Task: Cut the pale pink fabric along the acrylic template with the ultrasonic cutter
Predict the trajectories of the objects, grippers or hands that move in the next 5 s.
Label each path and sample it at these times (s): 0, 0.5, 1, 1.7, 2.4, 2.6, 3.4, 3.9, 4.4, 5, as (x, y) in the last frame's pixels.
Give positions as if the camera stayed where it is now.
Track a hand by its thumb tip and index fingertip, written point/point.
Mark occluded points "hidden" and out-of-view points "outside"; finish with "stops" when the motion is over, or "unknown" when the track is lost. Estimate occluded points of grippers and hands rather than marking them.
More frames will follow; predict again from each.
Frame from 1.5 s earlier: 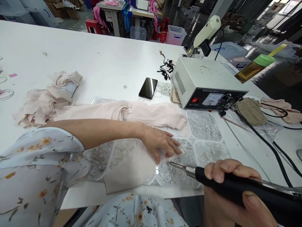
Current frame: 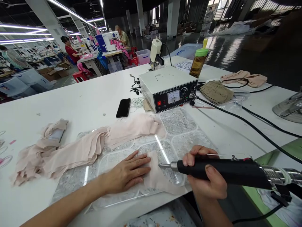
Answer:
black handheld ultrasonic cutter: (226, 172) (227, 174) (219, 165) (206, 160) (208, 160) (206, 156) (199, 154) (198, 153) (197, 152) (212, 158)
left hand: (143, 180)/(151, 170) (143, 176)/(151, 170) (144, 173)/(152, 167) (146, 165)/(157, 157) (146, 166)/(157, 158) (147, 166)/(157, 158) (148, 167)/(156, 158) (148, 167)/(156, 158) (147, 167)/(156, 157) (149, 165)/(158, 156)
right hand: (208, 165)/(201, 155) (215, 167)/(207, 157) (202, 158)/(197, 149) (193, 153)/(189, 147) (199, 153)/(195, 148) (196, 151)/(195, 145) (188, 149)/(188, 144) (186, 148)/(187, 145) (184, 147)/(184, 143) (199, 152)/(194, 147)

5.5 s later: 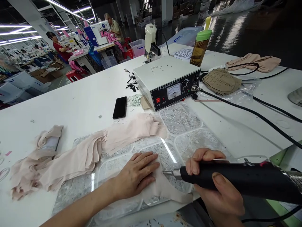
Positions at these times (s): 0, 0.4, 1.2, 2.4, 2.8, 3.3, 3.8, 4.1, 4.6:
black handheld ultrasonic cutter: (234, 178) (236, 179) (223, 169) (227, 178) (226, 178) (240, 185) (252, 197) (253, 203) (246, 198)
left hand: (154, 177)/(160, 165) (155, 181)/(160, 168) (156, 184)/(161, 169) (156, 188)/(162, 170) (157, 189)/(162, 170) (156, 190)/(160, 169) (157, 196)/(161, 176) (157, 198)/(163, 177) (157, 200)/(164, 179)
right hand: (215, 170)/(207, 162) (221, 174)/(212, 165) (198, 159)/(197, 150) (211, 171)/(205, 162) (209, 172)/(203, 163) (227, 180)/(218, 170) (233, 190)/(223, 178) (237, 197)/(224, 184) (229, 192)/(219, 179)

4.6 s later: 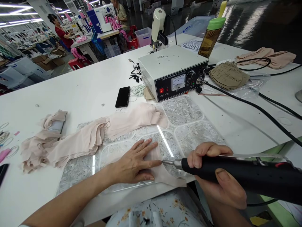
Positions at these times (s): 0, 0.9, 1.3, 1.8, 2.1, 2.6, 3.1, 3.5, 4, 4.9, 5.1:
black handheld ultrasonic cutter: (236, 173) (237, 174) (230, 172) (226, 166) (221, 165) (217, 164) (220, 165) (223, 167) (221, 171) stops
pale pink fabric piece: (142, 167) (138, 157) (137, 157) (135, 156) (134, 156) stops
left hand: (154, 180)/(161, 163) (144, 162)/(151, 153) (141, 168)/(147, 159) (143, 172)/(147, 165) (143, 172)/(149, 165) (147, 175)/(153, 166) (153, 186)/(159, 170) (154, 190)/(159, 171) (154, 190)/(157, 170) (153, 193)/(159, 171) (153, 194)/(159, 171)
right hand: (221, 169)/(214, 158) (226, 168)/(218, 159) (217, 166)/(210, 156) (216, 162)/(210, 153) (206, 160)/(201, 150) (206, 159)/(199, 149) (210, 159)/(203, 149) (212, 162)/(205, 152) (213, 165)/(206, 155) (213, 167)/(206, 157) (212, 165)/(207, 154)

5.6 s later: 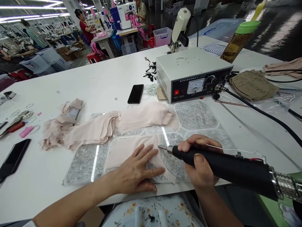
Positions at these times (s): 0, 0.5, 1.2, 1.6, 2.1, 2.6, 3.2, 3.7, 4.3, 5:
black handheld ultrasonic cutter: (224, 167) (221, 162) (231, 172) (228, 175) (229, 183) (222, 181) (219, 175) (218, 172) (223, 167) (230, 168)
right hand: (193, 152)/(198, 144) (196, 149)/(199, 141) (217, 162)/(214, 151) (218, 169)/(212, 157) (226, 182)/(217, 170) (218, 179)/(212, 170) (211, 171)/(206, 162) (208, 166)/(205, 158) (204, 159)/(201, 152) (208, 158)/(206, 152)

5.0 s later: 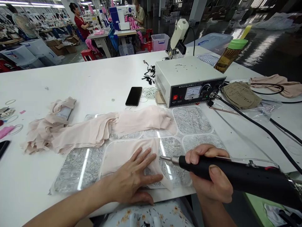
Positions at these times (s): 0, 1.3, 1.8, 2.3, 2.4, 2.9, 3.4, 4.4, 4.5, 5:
black handheld ultrasonic cutter: (231, 175) (223, 173) (228, 171) (219, 163) (220, 167) (226, 167) (227, 169) (232, 171) (233, 171) (261, 183)
pale pink fabric piece: (134, 156) (133, 159) (130, 160) (92, 173) (94, 174) (98, 170) stops
pale pink fabric piece: (141, 120) (141, 120) (141, 120) (141, 120) (141, 120) (141, 120) (139, 118) (139, 120) (137, 120) (138, 149)
left hand: (152, 205)/(163, 178) (151, 204)/(162, 176) (131, 180)/(140, 161) (93, 172)/(102, 162) (106, 156)/(114, 151) (150, 126)/(149, 126) (150, 129)/(149, 125) (152, 123)/(152, 122) (152, 125)/(153, 119) (156, 158)/(152, 161)
right hand: (210, 164)/(208, 158) (201, 162)/(200, 158) (230, 172)/(227, 161) (226, 161)/(223, 152) (228, 163)/(224, 154) (227, 161)/(224, 154) (228, 160)/(224, 152) (229, 161)/(222, 152) (229, 161)/(223, 152) (245, 173)/(241, 161)

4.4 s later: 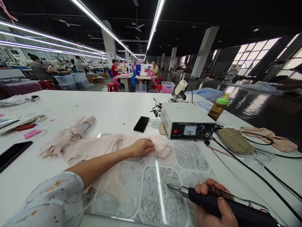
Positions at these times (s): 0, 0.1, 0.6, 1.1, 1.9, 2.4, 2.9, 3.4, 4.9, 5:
black handheld ultrasonic cutter: (224, 208) (225, 208) (250, 225) outside (257, 207) (259, 225) (246, 215) outside outside outside
pale pink fabric piece: (144, 144) (143, 144) (139, 171) (140, 182) (136, 180) (138, 180) (139, 178) (140, 179) (143, 181) (144, 181)
left hand: (155, 149)/(155, 149) (155, 151)/(156, 146) (155, 184)/(151, 188) (156, 190)/(158, 189) (152, 189)/(161, 184) (151, 193)/(170, 185) (157, 184)/(161, 181) (169, 178)/(173, 183) (162, 191)/(172, 191) (164, 194)/(175, 193)
right hand: (220, 196)/(215, 188) (220, 196)/(215, 187) (236, 212)/(231, 198) (239, 221)/(233, 203) (248, 198)/(235, 187) (245, 212)/(238, 196) (230, 200)/(227, 188) (247, 213)/(244, 199) outside/(252, 208) outside/(256, 210)

